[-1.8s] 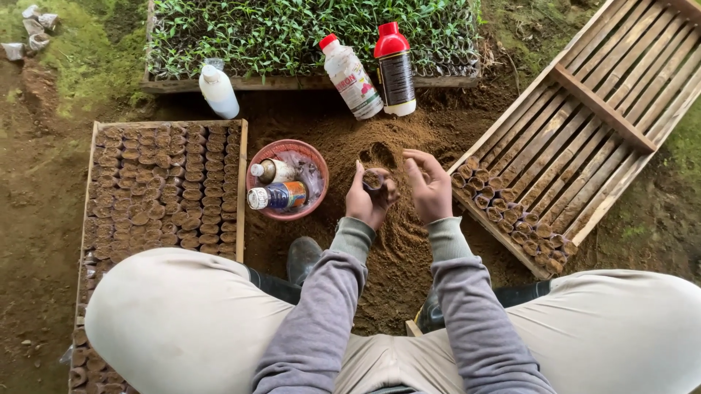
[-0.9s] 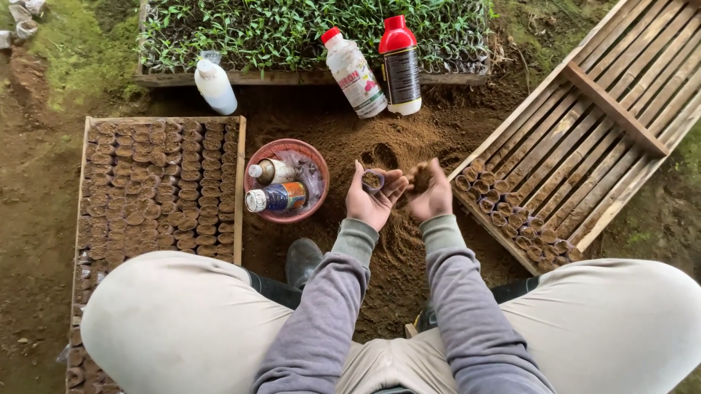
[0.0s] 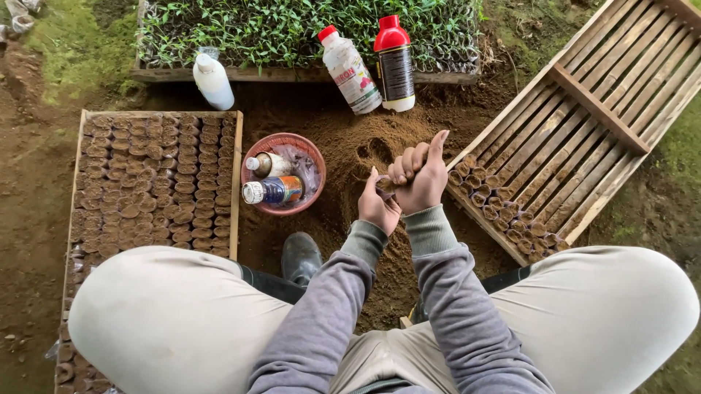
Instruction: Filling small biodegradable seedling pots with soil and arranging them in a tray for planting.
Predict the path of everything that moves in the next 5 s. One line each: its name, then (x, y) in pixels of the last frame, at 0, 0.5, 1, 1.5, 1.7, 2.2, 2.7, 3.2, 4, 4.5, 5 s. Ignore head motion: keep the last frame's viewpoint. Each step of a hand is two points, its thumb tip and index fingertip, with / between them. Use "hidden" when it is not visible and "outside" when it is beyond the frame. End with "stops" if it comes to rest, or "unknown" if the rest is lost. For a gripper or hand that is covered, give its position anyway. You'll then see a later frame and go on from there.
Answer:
small soil-filled plastic seedling pot: (384, 187) (386, 187) (384, 185) (371, 182) (376, 182) (382, 182) (376, 181) (375, 177) (373, 177) (370, 178) (363, 177)
left hand: (374, 172)/(384, 183) (373, 168)/(388, 177) (367, 167)/(385, 179) (352, 163)/(380, 175) (359, 160)/(385, 174) (369, 160)/(391, 175) (361, 158)/(383, 173) (359, 149)/(384, 164) (356, 157)/(377, 170) (352, 158)/(378, 169) (343, 158)/(372, 167)
right hand: (451, 136)/(419, 168) (447, 137)/(412, 172) (452, 140)/(417, 175) (418, 138)/(405, 157) (377, 180)/(383, 148) (375, 184)/(376, 158) (379, 182)/(378, 166) (372, 191)/(371, 182) (370, 191)/(366, 176) (396, 156)/(391, 145) (380, 192)/(382, 190)

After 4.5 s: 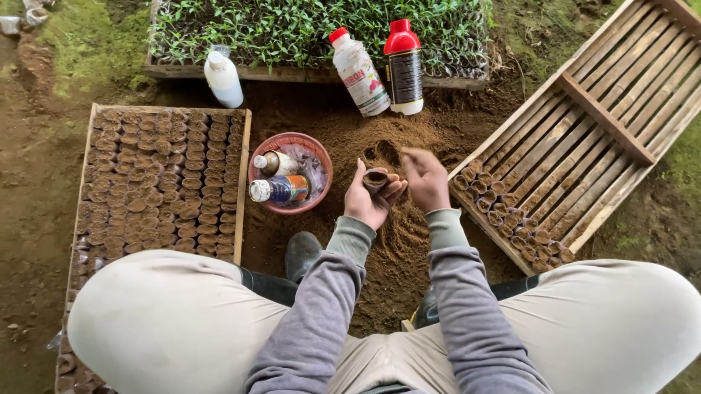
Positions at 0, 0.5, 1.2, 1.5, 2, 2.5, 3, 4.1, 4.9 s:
small soil-filled plastic seedling pot: (376, 181) (369, 179) (394, 186) stops
left hand: (358, 160)/(384, 171) (350, 160)/(378, 170) (368, 165)/(402, 179) (369, 164)/(405, 180) (371, 166)/(407, 181) (371, 166)/(406, 182) (367, 165)/(404, 181) stops
right hand: (403, 159)/(399, 149) (385, 195)/(386, 193) (477, 133)/(446, 157) (476, 138)/(440, 165) (471, 142)/(434, 176) (461, 141)/(425, 169) (478, 143)/(443, 169) (388, 188)/(403, 149) (381, 191)/(395, 148)

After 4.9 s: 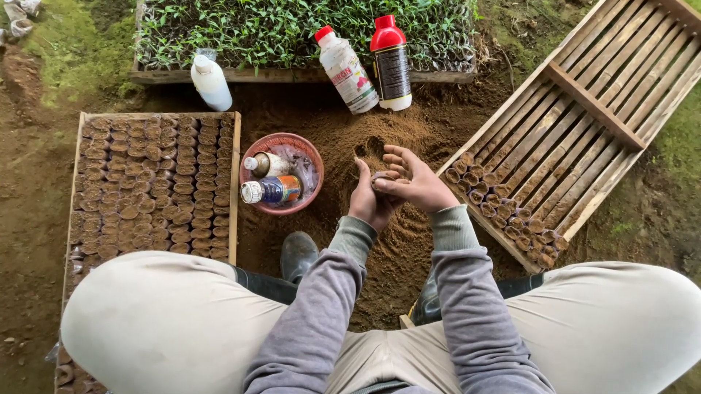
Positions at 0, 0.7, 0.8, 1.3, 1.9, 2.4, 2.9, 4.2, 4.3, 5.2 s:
small soil-filled plastic seedling pot: (382, 182) (384, 175) (384, 172) (445, 171) (531, 153) (593, 201) (583, 218) (602, 223) (602, 223) hidden
left hand: (357, 158)/(397, 172) (350, 157)/(386, 170) (348, 154)/(384, 167) (377, 167)/(417, 169) (451, 169)/(455, 188) (455, 208)/(438, 216) (438, 209)/(426, 221) (447, 173)/(430, 158) (432, 155)/(415, 140) (357, 133)/(339, 119)
right hand: (372, 187)/(384, 144) (409, 150)/(420, 136) (407, 154)/(413, 147) (404, 183)/(413, 164) (482, 179)/(484, 165) (559, 218)/(561, 208) (551, 234)/(550, 227) (417, 226)/(410, 203) (411, 220)/(408, 198) (318, 192)/(332, 200)

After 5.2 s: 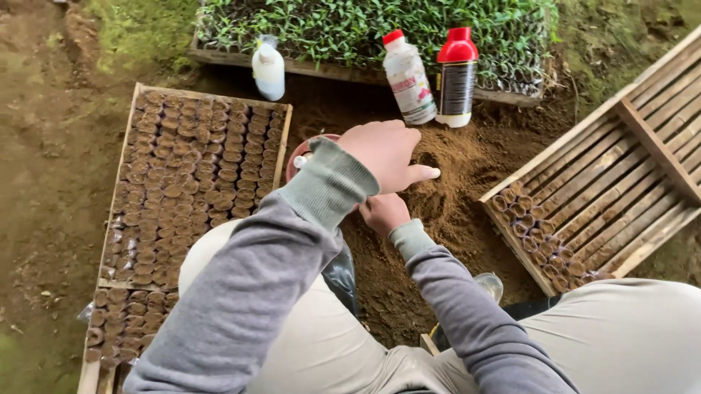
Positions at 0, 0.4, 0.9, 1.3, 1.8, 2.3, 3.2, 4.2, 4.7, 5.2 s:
small clear plastic seedling pot: hidden hidden (500, 168) (543, 163) (536, 166) (527, 165) (519, 168) (508, 165) stops
left hand: (436, 170)/(413, 146) (410, 153)/(386, 126) (481, 143)/(453, 156) (516, 170)/(507, 163) (531, 177)/(529, 146) (518, 176)/(513, 154) (498, 174)/(498, 171) (496, 186)/(496, 161) (495, 194)/(501, 165) (489, 196)/(498, 159)
right hand: (360, 201)/(372, 211) (358, 189)/(364, 192) (514, 174)/(507, 161) (571, 172)/(556, 159) (563, 176)/(546, 163) (542, 176)/(540, 157) (531, 169)/(551, 149) (533, 169)/(549, 146) stops

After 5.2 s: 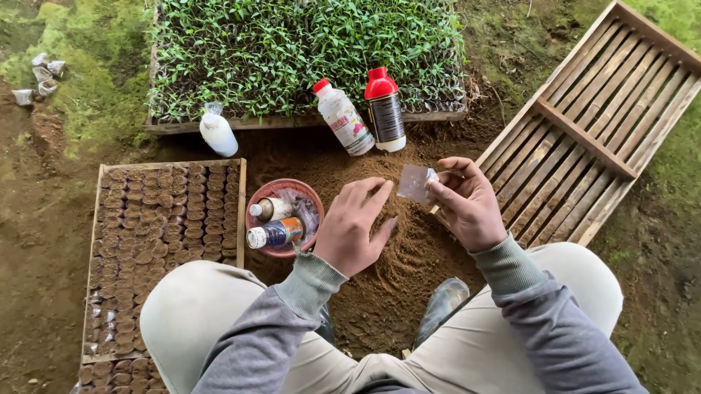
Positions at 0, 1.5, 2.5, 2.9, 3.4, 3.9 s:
small clear plastic seedling pot: (416, 184) (415, 184) (402, 196) (411, 194) (407, 201) (395, 200)
left hand: (394, 217)/(393, 184) (402, 226)/(389, 177) (399, 203)/(396, 198) (415, 236)/(409, 211) (414, 253)/(410, 215) (399, 245)/(396, 217)
right hand: (435, 185)/(443, 162) (430, 186)/(439, 165) (413, 194)/(419, 170) (420, 187)/(423, 167) (414, 193)/(415, 171) (403, 194)/(400, 177)

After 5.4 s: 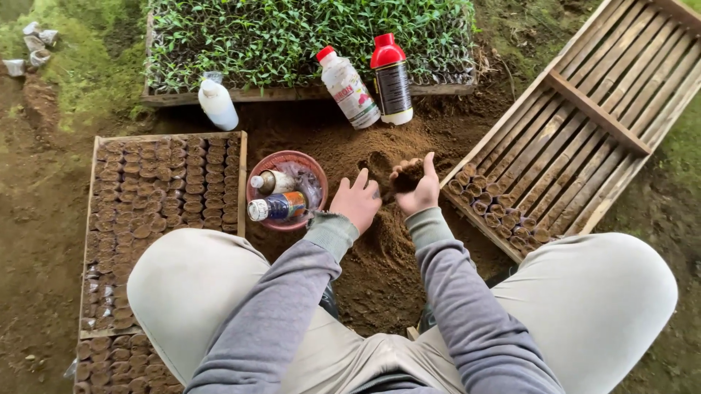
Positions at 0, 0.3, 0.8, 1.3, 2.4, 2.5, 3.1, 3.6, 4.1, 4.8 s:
left hand: (370, 207)/(374, 204) (381, 204)/(384, 202) (381, 204)/(383, 202) (381, 205)/(385, 203) (385, 203)/(389, 198) (383, 206)/(392, 192) (353, 175)/(383, 175) (352, 174)/(378, 171) (356, 171)/(383, 172) (353, 166)/(384, 186)
right hand: (433, 151)/(412, 164) (428, 150)/(410, 162) (435, 152)/(408, 174) (440, 156)/(406, 177) (401, 166)/(377, 173) (406, 164)/(379, 177) (368, 201)/(367, 188) (380, 207)/(375, 180) (384, 198)/(383, 194) (379, 212)/(379, 200)

